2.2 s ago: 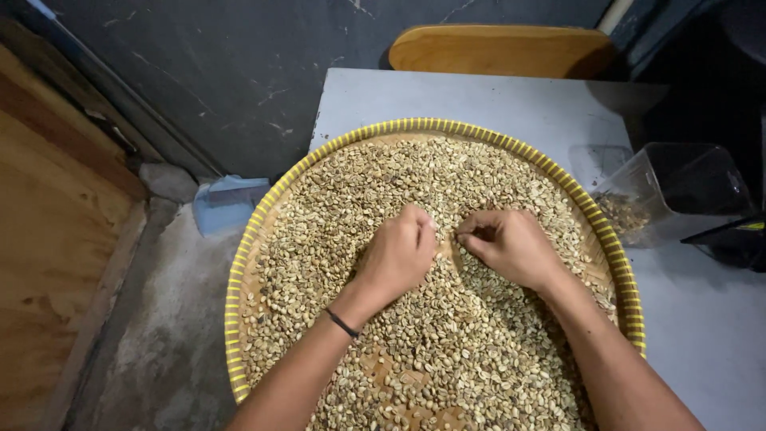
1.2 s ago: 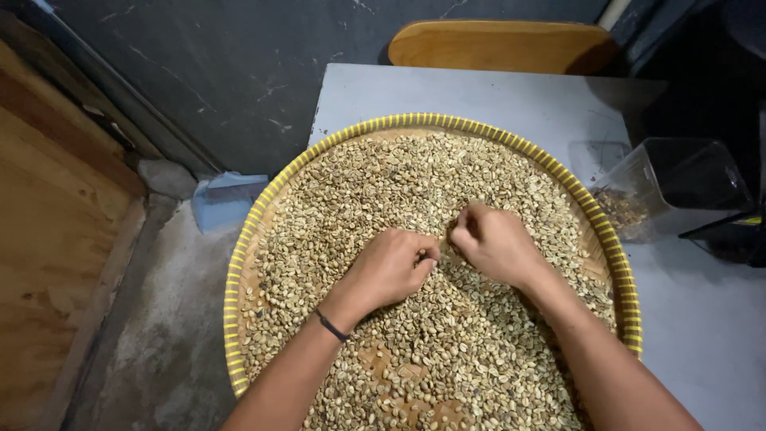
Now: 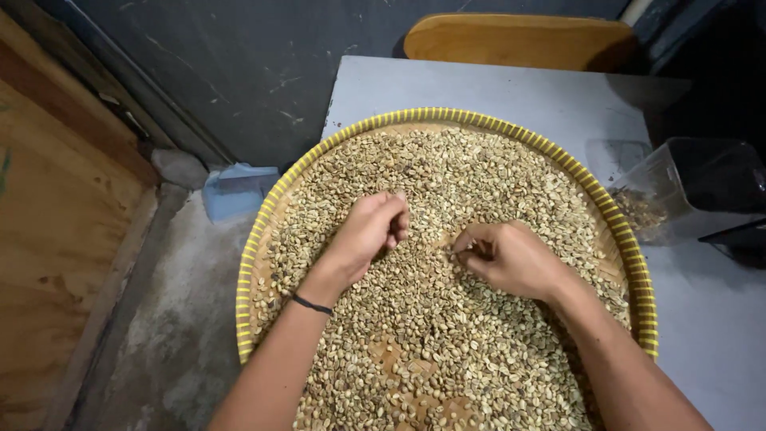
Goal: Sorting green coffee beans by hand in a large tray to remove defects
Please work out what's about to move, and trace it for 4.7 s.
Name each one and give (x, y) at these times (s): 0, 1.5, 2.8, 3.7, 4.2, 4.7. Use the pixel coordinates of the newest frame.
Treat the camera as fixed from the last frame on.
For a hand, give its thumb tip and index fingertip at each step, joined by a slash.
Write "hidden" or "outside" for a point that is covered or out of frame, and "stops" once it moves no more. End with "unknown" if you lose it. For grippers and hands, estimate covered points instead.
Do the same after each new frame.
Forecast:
left hand: (401, 199)/(405, 214) (396, 201)/(431, 219) (413, 230)/(428, 227) (420, 229)/(419, 234) (419, 228)/(423, 232) (424, 232)/(428, 231)
right hand: (466, 264)/(453, 257) (469, 211)/(441, 211) (459, 232)/(455, 225) (444, 248)/(443, 243) (449, 251)/(449, 246) (461, 239)/(458, 230)

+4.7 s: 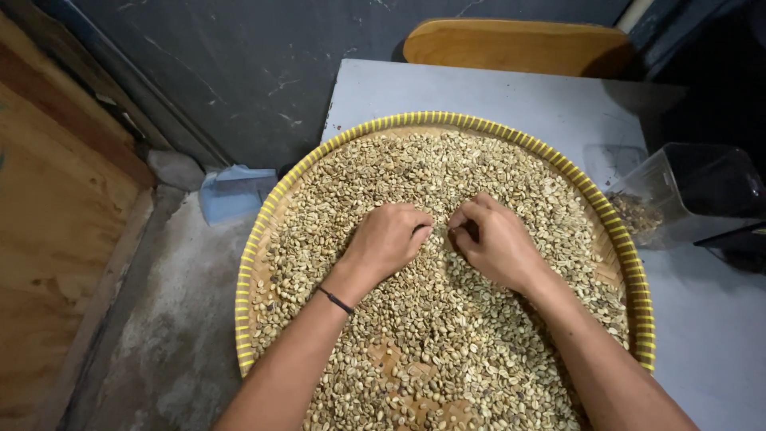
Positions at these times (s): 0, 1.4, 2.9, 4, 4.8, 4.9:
left hand: (423, 234)/(427, 233) (420, 227)/(425, 223) (429, 246)/(426, 250) (401, 227)/(404, 231) (404, 204)/(420, 220) (411, 199)/(431, 224)
right hand: (460, 241)/(457, 233) (452, 261)/(456, 254) (463, 222)/(460, 214) (430, 236)/(426, 229) (444, 236)/(449, 233) (442, 238)/(444, 238)

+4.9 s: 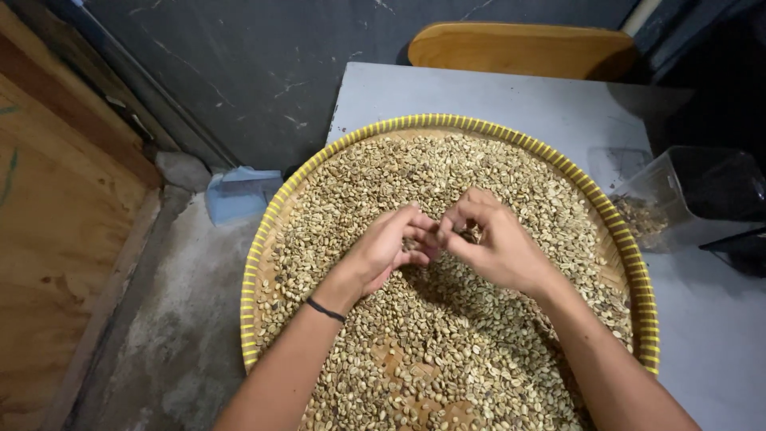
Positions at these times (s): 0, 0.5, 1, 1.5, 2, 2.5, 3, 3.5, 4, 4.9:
handful of defective coffee beans: (413, 244) (439, 246) (468, 257) (496, 267) hidden hidden hidden hidden hidden hidden
left hand: (415, 201)/(435, 226) (427, 200)/(444, 220) (550, 295)/(534, 227) (476, 257)/(520, 212) (512, 299)/(505, 238) (504, 302)/(496, 237) (414, 267)/(387, 220) (398, 255)/(385, 225) (417, 265)/(433, 250) (472, 297)/(472, 298)
right hand: (446, 240)/(448, 239) (471, 204)/(431, 228) (490, 216)/(441, 217) (477, 232)/(483, 259) (720, 126)/(704, 167) (675, 199)/(647, 190) (427, 285)/(460, 230) (364, 373)/(380, 292) (503, 283)/(484, 270) (513, 257)/(513, 255)

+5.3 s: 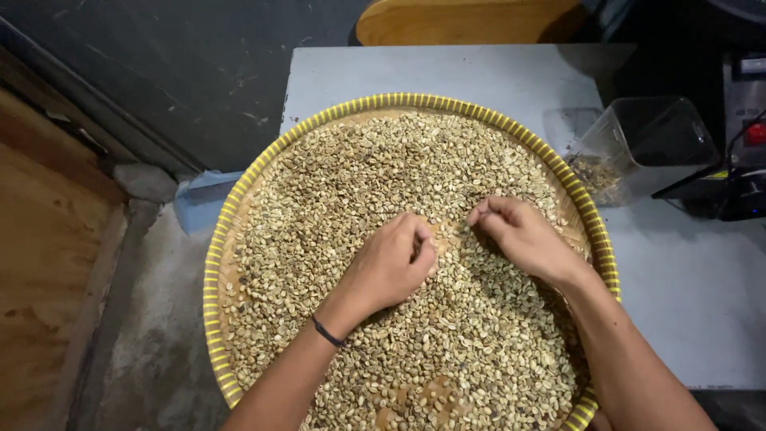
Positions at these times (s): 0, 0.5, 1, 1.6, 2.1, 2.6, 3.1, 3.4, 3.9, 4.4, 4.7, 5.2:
left hand: (430, 250)/(426, 257) (401, 226)/(399, 219) (371, 200)/(378, 200) (364, 210)/(379, 209) (357, 265)/(370, 265) (369, 268)/(368, 274) (358, 250)/(362, 259) (358, 264)/(371, 255) (370, 269)/(363, 277) (373, 253)/(368, 266) (366, 238)/(364, 240) (374, 279)/(376, 278)
right hand: (482, 222)/(466, 229) (467, 252)/(461, 245) (419, 230)/(415, 223) (426, 211)/(420, 222) (389, 270)/(386, 276) (413, 260)/(402, 255) (396, 273)/(383, 268) (389, 273)/(382, 269) (411, 242)/(407, 239) (413, 258)/(401, 253) (413, 258)/(408, 256) (414, 225)/(412, 239)

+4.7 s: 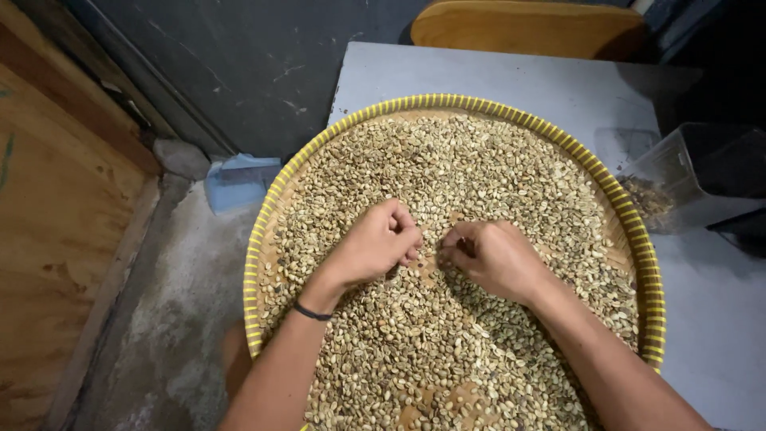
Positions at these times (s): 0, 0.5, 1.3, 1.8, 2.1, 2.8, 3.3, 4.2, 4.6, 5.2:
left hand: (413, 233)/(411, 235) (418, 274)/(419, 274) (426, 242)/(427, 249) (406, 260)/(403, 260) (398, 266)/(406, 268) (403, 262)/(412, 260) (415, 238)/(415, 250) (427, 255)/(437, 253) (422, 259)/(437, 252) (431, 276)/(446, 264)
right hand: (455, 259)/(449, 257) (464, 226)/(458, 240) (498, 208)/(484, 210) (421, 273)/(415, 272) (453, 256)/(443, 248) (459, 256)/(444, 249) (456, 305)/(446, 290) (488, 252)/(474, 246) (461, 274)/(450, 272) (464, 283)/(456, 281)

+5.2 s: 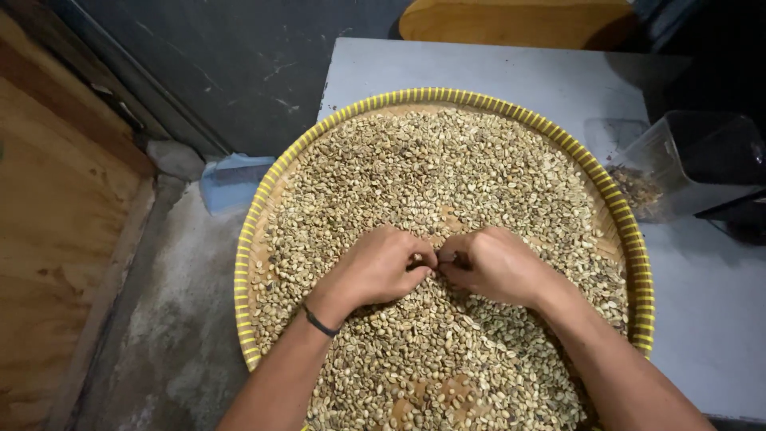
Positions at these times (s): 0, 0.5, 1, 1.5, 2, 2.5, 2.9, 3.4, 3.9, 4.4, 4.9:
left hand: (420, 272)/(435, 260) (425, 276)/(422, 280) (406, 216)/(415, 233) (402, 215)/(411, 223) (404, 289)/(401, 285) (397, 235)/(403, 240) (395, 247)/(393, 267) (396, 242)/(402, 245) (389, 249)/(393, 249) (377, 205)/(378, 215) (380, 205)/(383, 215)
right hand: (454, 278)/(446, 276) (459, 287)/(449, 275) (476, 258)/(470, 264) (442, 281)/(417, 295) (458, 263)/(443, 268) (457, 242)/(441, 223) (440, 281)/(431, 273) (473, 256)/(466, 246) (457, 259)/(449, 249) (414, 256)/(402, 251) (412, 259)/(400, 254)

